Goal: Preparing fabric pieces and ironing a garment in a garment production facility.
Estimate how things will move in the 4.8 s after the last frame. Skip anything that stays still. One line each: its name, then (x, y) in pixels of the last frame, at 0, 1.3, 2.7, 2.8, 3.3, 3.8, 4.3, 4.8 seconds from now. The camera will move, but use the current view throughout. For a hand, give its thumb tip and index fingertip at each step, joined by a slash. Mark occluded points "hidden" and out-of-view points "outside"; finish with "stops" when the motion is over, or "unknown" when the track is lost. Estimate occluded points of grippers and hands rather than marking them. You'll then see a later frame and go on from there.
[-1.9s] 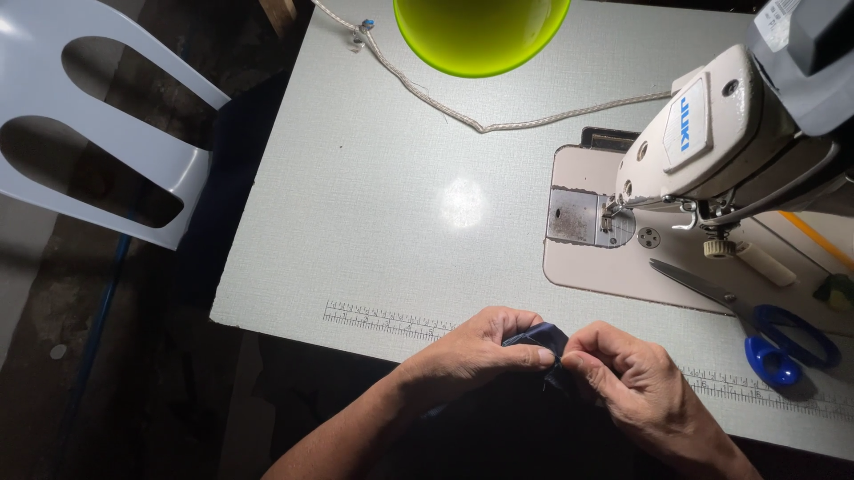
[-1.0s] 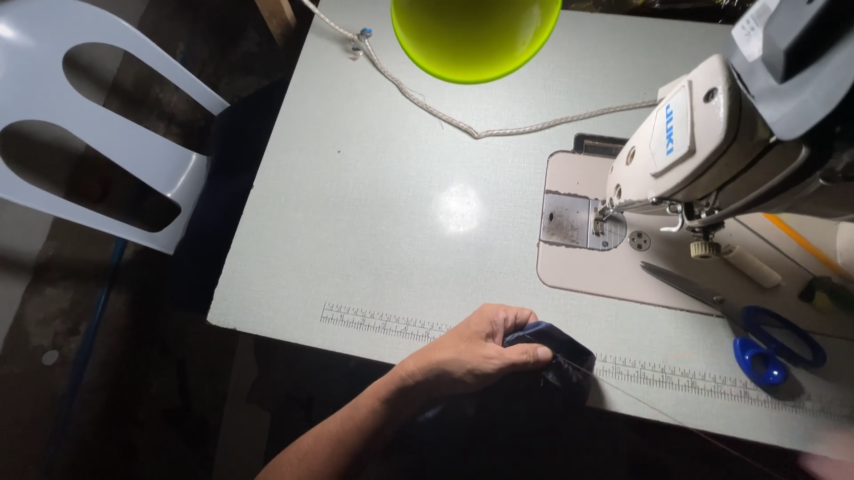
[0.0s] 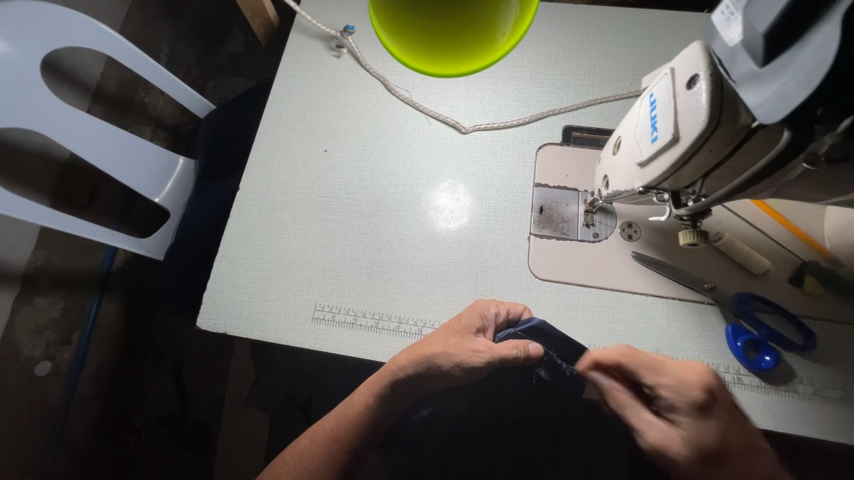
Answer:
navy blue satin-lined sleeve: (531, 384) (531, 382) (556, 393) (547, 386) (542, 387) (545, 390) (540, 392) (536, 392)
hand sewing needle with thread: (571, 368) (555, 354) (618, 374) hidden hidden hidden (563, 360) (559, 358)
left hand: (543, 349)/(532, 355) (545, 349)/(540, 354) (567, 354)/(556, 368) (558, 344)/(549, 360) (554, 346)/(544, 358) (560, 353)/(546, 358) (553, 354)/(536, 362) (552, 354)/(537, 362)
right hand: (611, 385)/(594, 382) (570, 352)/(568, 367) (640, 377)/(623, 370) (746, 424)/(722, 411) unknown

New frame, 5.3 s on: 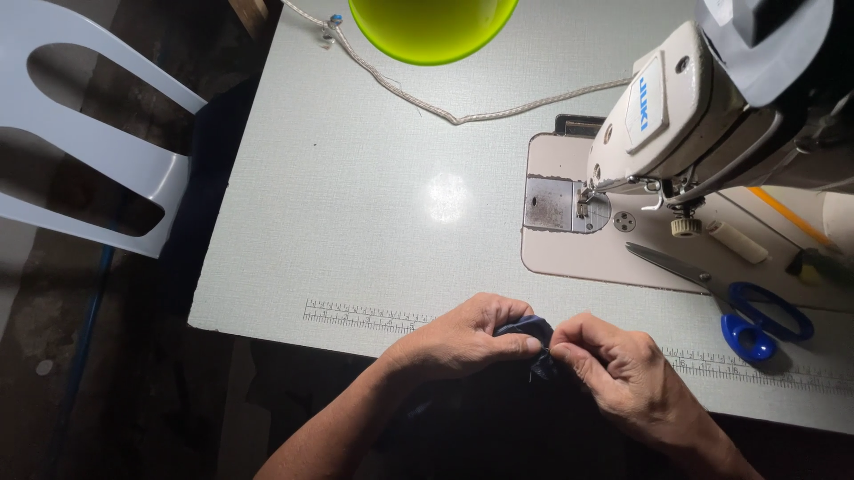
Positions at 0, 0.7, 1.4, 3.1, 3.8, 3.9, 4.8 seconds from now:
navy blue satin-lined sleeve: (520, 380) (538, 388) (548, 374) (550, 378) (541, 374) stops
hand sewing needle with thread: (547, 351) (569, 362) hidden hidden (575, 344) (572, 343) (565, 341)
left hand: (540, 345)/(529, 353) (554, 343)/(536, 352) (560, 329)/(545, 344) (559, 333)/(542, 343) (557, 336)/(544, 346) (557, 336)/(541, 344) (556, 335)/(550, 344)
right hand: (560, 351)/(561, 366) (575, 378)/(584, 382) (641, 351)/(635, 323) (791, 406)/(774, 373) (586, 355)/(574, 357) (585, 353)/(573, 360) (580, 340)/(583, 352)

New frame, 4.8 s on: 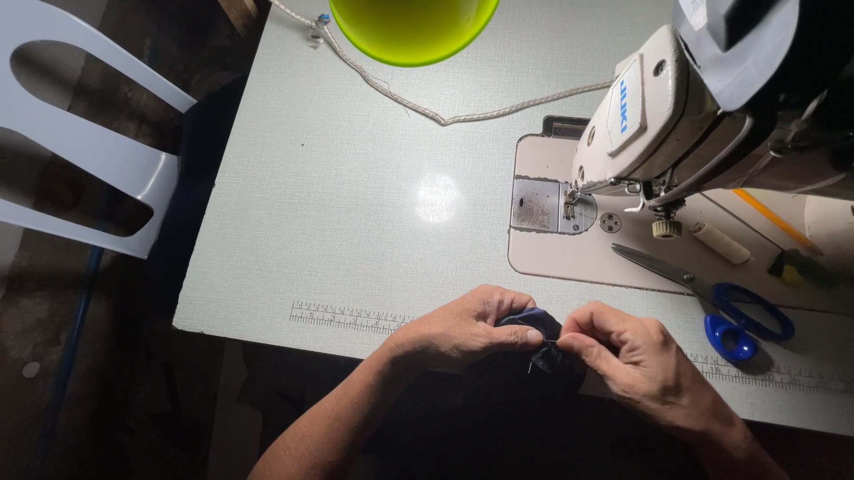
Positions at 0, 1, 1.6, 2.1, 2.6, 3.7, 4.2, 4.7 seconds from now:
navy blue satin-lined sleeve: (523, 373) (546, 386) (543, 370) (525, 372) (490, 368) hidden (275, 241) (313, 248)
hand sewing needle with thread: (552, 343) (562, 313) hidden hidden hidden hidden hidden hidden
left hand: (542, 337)/(537, 346) (562, 326)/(534, 337) (554, 322)/(546, 338) (539, 326)/(521, 334) (511, 321)/(496, 336) unknown
right hand: (568, 341)/(570, 353) (578, 324)/(596, 333) (673, 358)/(651, 344) unknown

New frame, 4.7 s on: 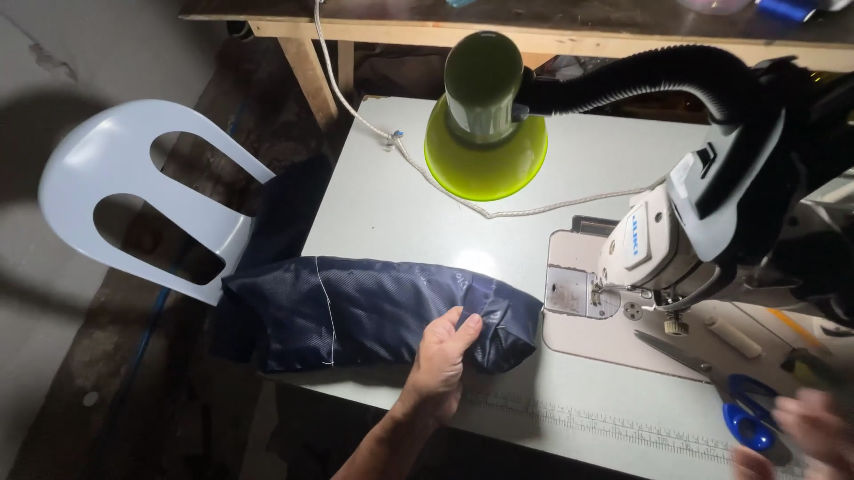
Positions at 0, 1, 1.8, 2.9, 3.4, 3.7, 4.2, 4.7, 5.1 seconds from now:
navy blue satin-lined sleeve: (374, 313) (388, 321) (394, 325) (394, 323) (388, 279) (372, 251) (400, 260) (422, 286) (427, 285)
left hand: (480, 313)/(492, 307) (487, 313)/(507, 307) (516, 323)/(514, 325) (523, 332)/(530, 315) (489, 321)/(494, 332) (488, 336)/(478, 335) (515, 418)/(537, 400) (443, 290)/(434, 240) (439, 284)/(430, 235)
right hand: (716, 437)/(748, 402) (513, 373)/(513, 349) (512, 396)/(506, 368) (565, 370)/(550, 379) (658, 397)/(639, 407) unknown

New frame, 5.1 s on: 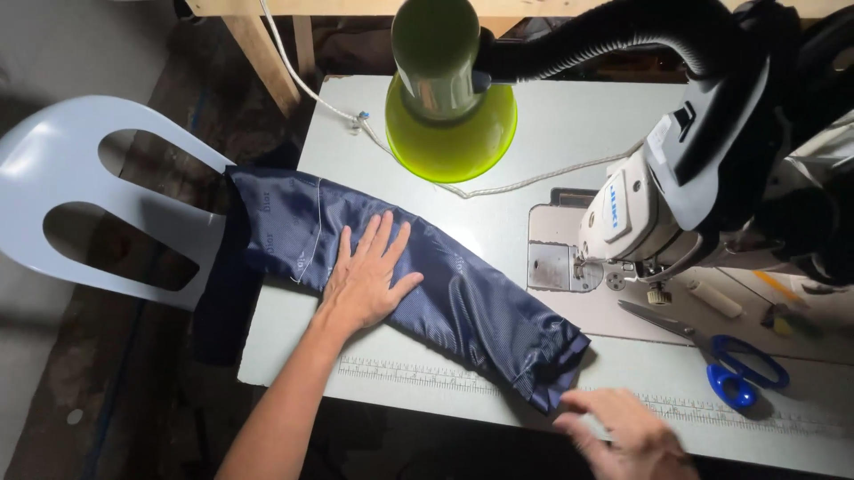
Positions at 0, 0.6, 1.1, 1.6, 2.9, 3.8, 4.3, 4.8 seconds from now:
navy blue satin-lined sleeve: (407, 277) (414, 286) (412, 293) (468, 342) (420, 321) (439, 327) (422, 290) (416, 283)
left hand: (421, 275)/(407, 223) (414, 293)/(404, 240) (383, 331)/(374, 256) (304, 300)/(287, 298) (423, 331)/(424, 268) (334, 280)/(328, 277) (439, 305)/(431, 251) (427, 289)/(422, 230)
right hand: (568, 421)/(568, 391) (597, 382)/(618, 353) (595, 387)/(623, 341) (632, 388)/(637, 378) (475, 367)/(504, 301) (598, 378)/(583, 365) (437, 345)/(468, 287) (638, 390)/(643, 356)

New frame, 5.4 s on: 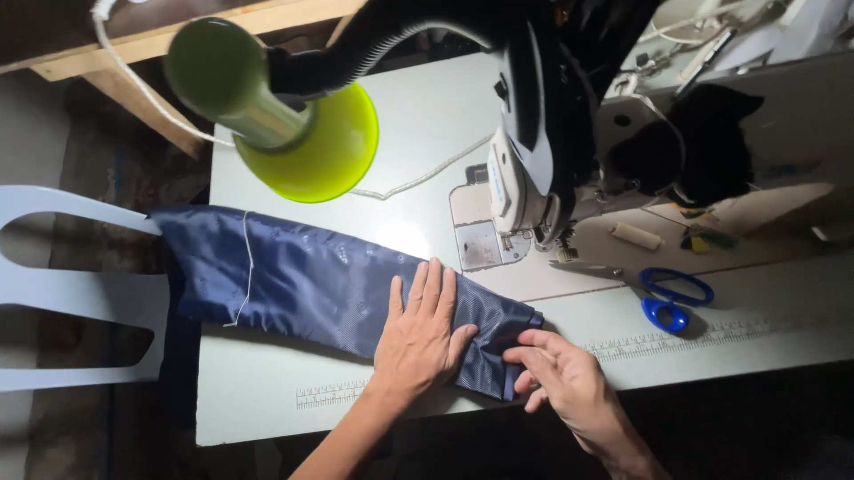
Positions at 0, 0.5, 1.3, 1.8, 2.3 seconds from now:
navy blue satin-lined sleeve: (350, 293) (340, 318) (346, 314) (326, 331) (399, 330)
left hand: (477, 326)/(452, 270) (469, 333)/(452, 282) (515, 411)/(508, 365) (462, 380)/(456, 358) (395, 335)/(363, 284)
right hand: (523, 349)/(515, 344) (454, 356)/(464, 300) (603, 342)/(589, 320) (525, 372)/(521, 380) (589, 381)/(581, 361)

